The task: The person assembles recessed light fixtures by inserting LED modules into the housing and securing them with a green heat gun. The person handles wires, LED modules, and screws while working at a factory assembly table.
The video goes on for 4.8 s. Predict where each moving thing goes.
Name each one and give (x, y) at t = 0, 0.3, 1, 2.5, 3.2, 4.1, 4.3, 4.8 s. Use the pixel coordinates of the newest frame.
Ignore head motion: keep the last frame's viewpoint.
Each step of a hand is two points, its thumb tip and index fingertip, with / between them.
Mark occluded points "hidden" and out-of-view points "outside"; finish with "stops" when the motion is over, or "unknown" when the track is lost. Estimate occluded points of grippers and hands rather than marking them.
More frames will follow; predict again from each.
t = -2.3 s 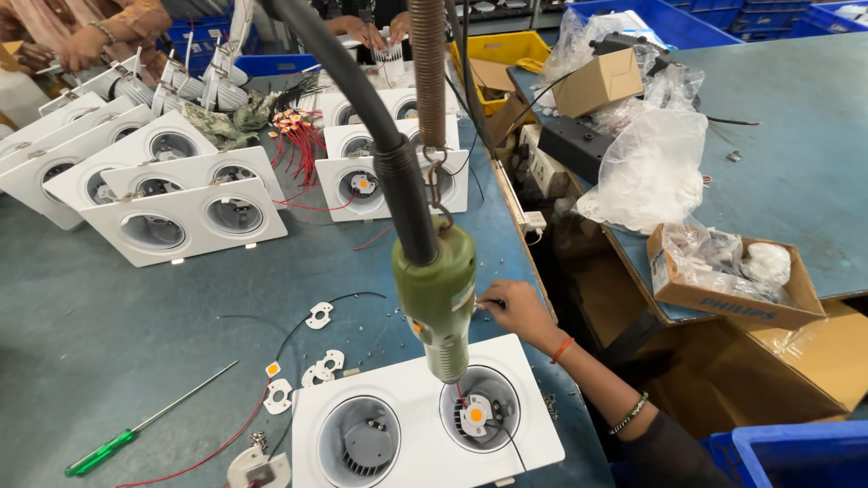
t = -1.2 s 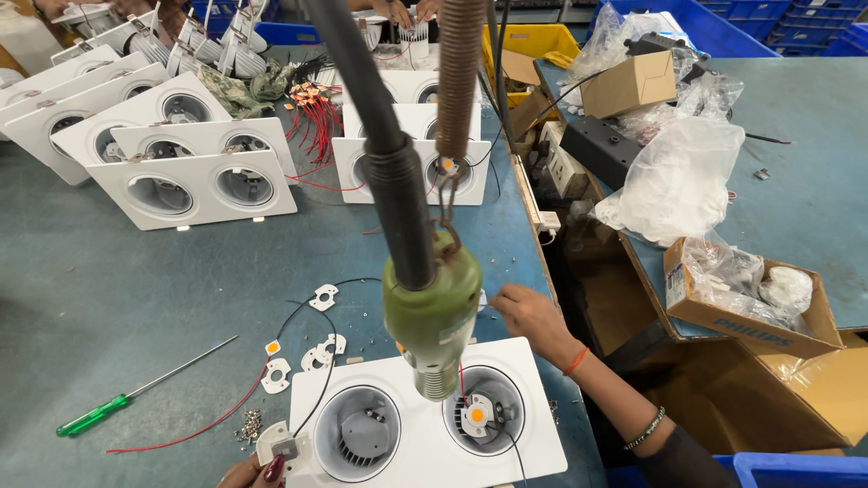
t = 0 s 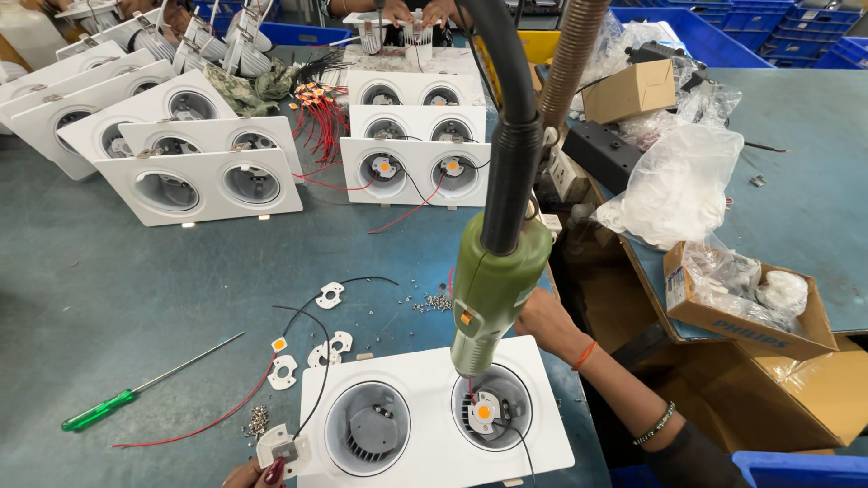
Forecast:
LED module in white holder with red and black wires: (282, 450) (281, 451) (309, 443) outside (286, 475) (272, 461) (271, 459) outside
thin paste applicator stick: hidden hidden (558, 401) outside hidden hidden hidden hidden
left hand: (293, 447)/(296, 437) (289, 451)/(292, 440) (295, 475)/(295, 458) outside outside/(273, 486) unknown
right hand: (509, 310)/(503, 301) (516, 290)/(509, 285) (581, 398)/(577, 383) outside (553, 405)/(557, 389) (487, 301)/(482, 296) (544, 292)/(535, 277) outside

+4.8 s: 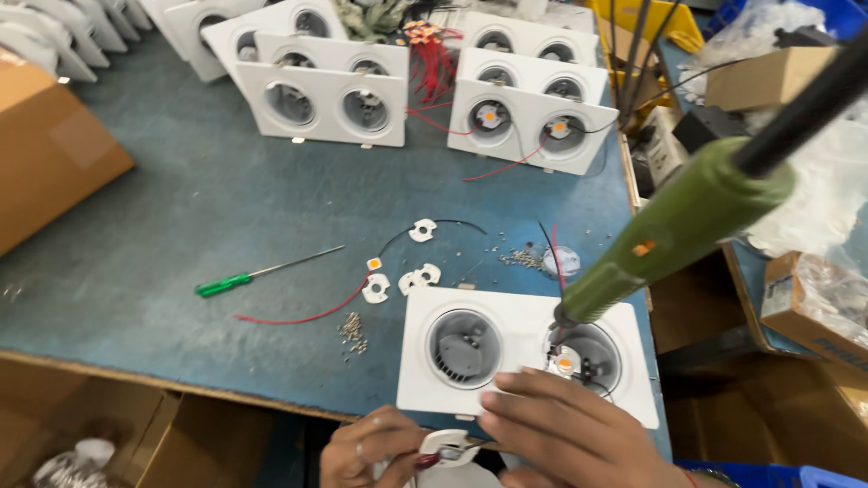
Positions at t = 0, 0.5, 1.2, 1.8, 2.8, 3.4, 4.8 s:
LED module in white holder with red and black wires: (449, 450) (447, 452) (452, 484) (465, 439) (455, 363) (465, 354) (465, 359)
left hand: (423, 455)/(418, 443) (423, 466)/(429, 449) (422, 487)/(431, 481) (440, 456)/(443, 444) (415, 387)/(414, 385) (437, 360)/(429, 362) (436, 371)/(426, 367)
right hand: (525, 473)/(509, 422) (467, 454)/(464, 444) (478, 484)/(467, 467) (485, 442)/(475, 436) (503, 384)/(469, 359) (497, 390)/(483, 353) (482, 405)/(484, 361)

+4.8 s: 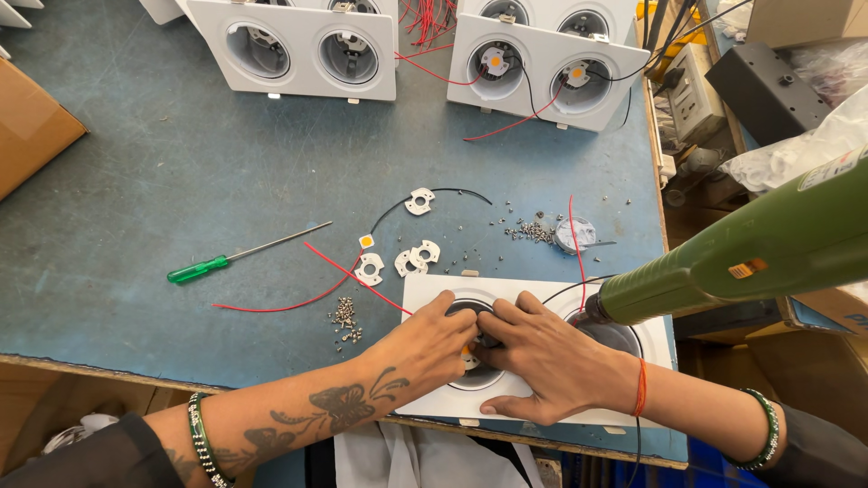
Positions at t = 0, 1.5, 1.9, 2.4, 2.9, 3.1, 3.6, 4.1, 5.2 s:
left hand: (436, 368)/(425, 364) (451, 428)/(453, 373) (450, 428)/(446, 370) (453, 429)/(450, 372) (451, 426)/(453, 372) (454, 428)/(452, 373) (456, 428)/(450, 371) (456, 428)/(448, 370) (457, 431)/(442, 371)
right hand: (489, 412)/(489, 356) (482, 431)/(494, 355) (480, 434)/(490, 350) (478, 434)/(492, 351) (478, 434)/(485, 348) (477, 433)/(486, 350) (477, 434)/(486, 352) (476, 433)/(485, 354) (481, 376)/(477, 361)

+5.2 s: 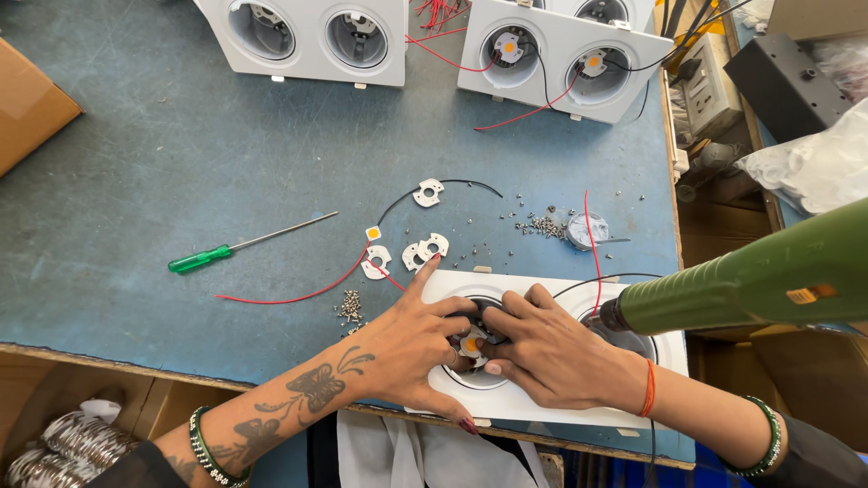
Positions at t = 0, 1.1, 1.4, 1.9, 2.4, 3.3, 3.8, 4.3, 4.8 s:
LED module in white holder with red and black wires: (472, 344) (471, 345) (471, 345) (472, 348) (471, 344) (473, 344) (440, 330) (468, 334) (478, 342)
left hand: (465, 429)/(449, 367) (465, 432)/(451, 369) (464, 431)/(447, 369) (464, 435)/(449, 370) (467, 432)/(455, 369) (452, 397)/(461, 367) (428, 336)/(437, 327) (444, 358)/(463, 359) (473, 425)/(464, 365)
right hand: (490, 374)/(485, 358) (486, 380)/(487, 359) (484, 379)/(488, 360) (485, 377)/(490, 361) (573, 406)/(523, 362) (688, 298)/(682, 286) (684, 345)/(677, 335) (679, 350)/(676, 342) (677, 398)/(673, 384)

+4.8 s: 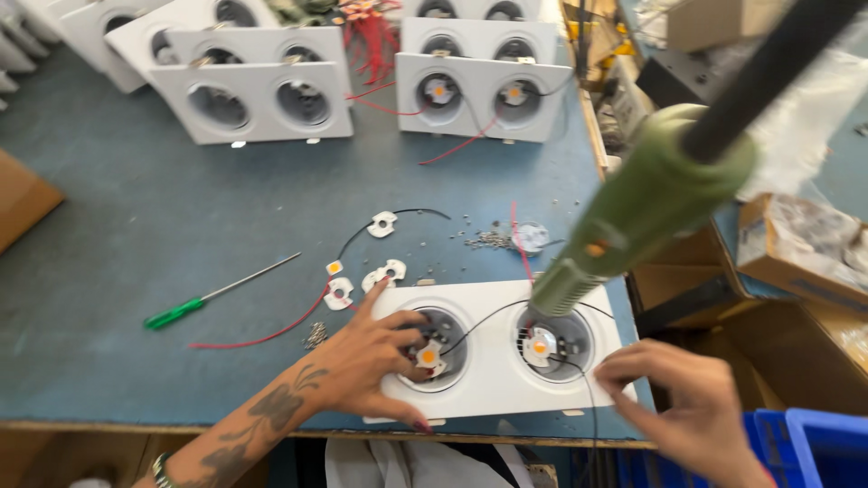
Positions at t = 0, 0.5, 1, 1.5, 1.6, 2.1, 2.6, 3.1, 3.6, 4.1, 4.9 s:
green electric screwdriver: (644, 206) (644, 206) (644, 206) (644, 206) (644, 206) (621, 260) (509, 301) (499, 304) (486, 305) (489, 306) (622, 291)
left hand: (425, 436)/(421, 382) (418, 434)/(407, 378) (417, 433)/(403, 372) (418, 436)/(404, 374) (417, 436)/(405, 374) (418, 434)/(405, 373) (420, 432)/(413, 373) (420, 428)/(411, 372) (421, 431)/(412, 374) (421, 437)/(402, 372) (316, 337)/(321, 311)
right hand: (606, 384)/(599, 370) (445, 369)/(440, 365) (445, 368)/(444, 369) (444, 369)/(432, 364) (448, 381)/(429, 360) (696, 305)/(608, 233) (529, 351)/(481, 298) (507, 349)/(473, 303) (491, 352)/(461, 306) (500, 353)/(464, 309) (675, 350)/(583, 274)

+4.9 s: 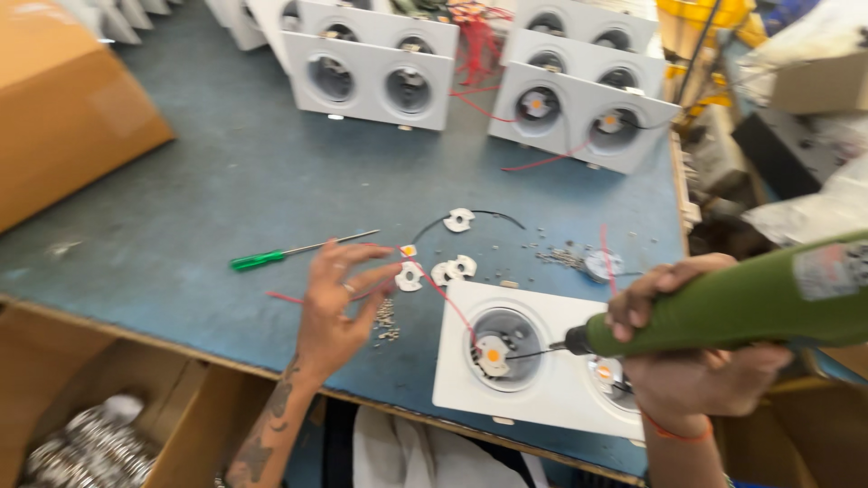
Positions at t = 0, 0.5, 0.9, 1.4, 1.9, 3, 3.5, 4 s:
green electric screwdriver: (739, 305) (712, 290) (722, 287) (657, 259) (651, 273) (669, 278) (599, 285) (581, 282)
left hand: (391, 304)/(402, 280) (378, 315)/(379, 312) (376, 313)/(375, 308) (376, 310)/(364, 299) (429, 371)/(384, 357) (438, 365)/(405, 339) (446, 351)/(443, 317) (449, 347)/(442, 308)
right hand: (795, 365)/(680, 288) (789, 346)/(671, 283) (752, 336)/(664, 258) (727, 303)/(612, 260) (708, 337)/(559, 294) (702, 338)/(586, 277) (609, 327)/(554, 279) (582, 325)/(536, 279)

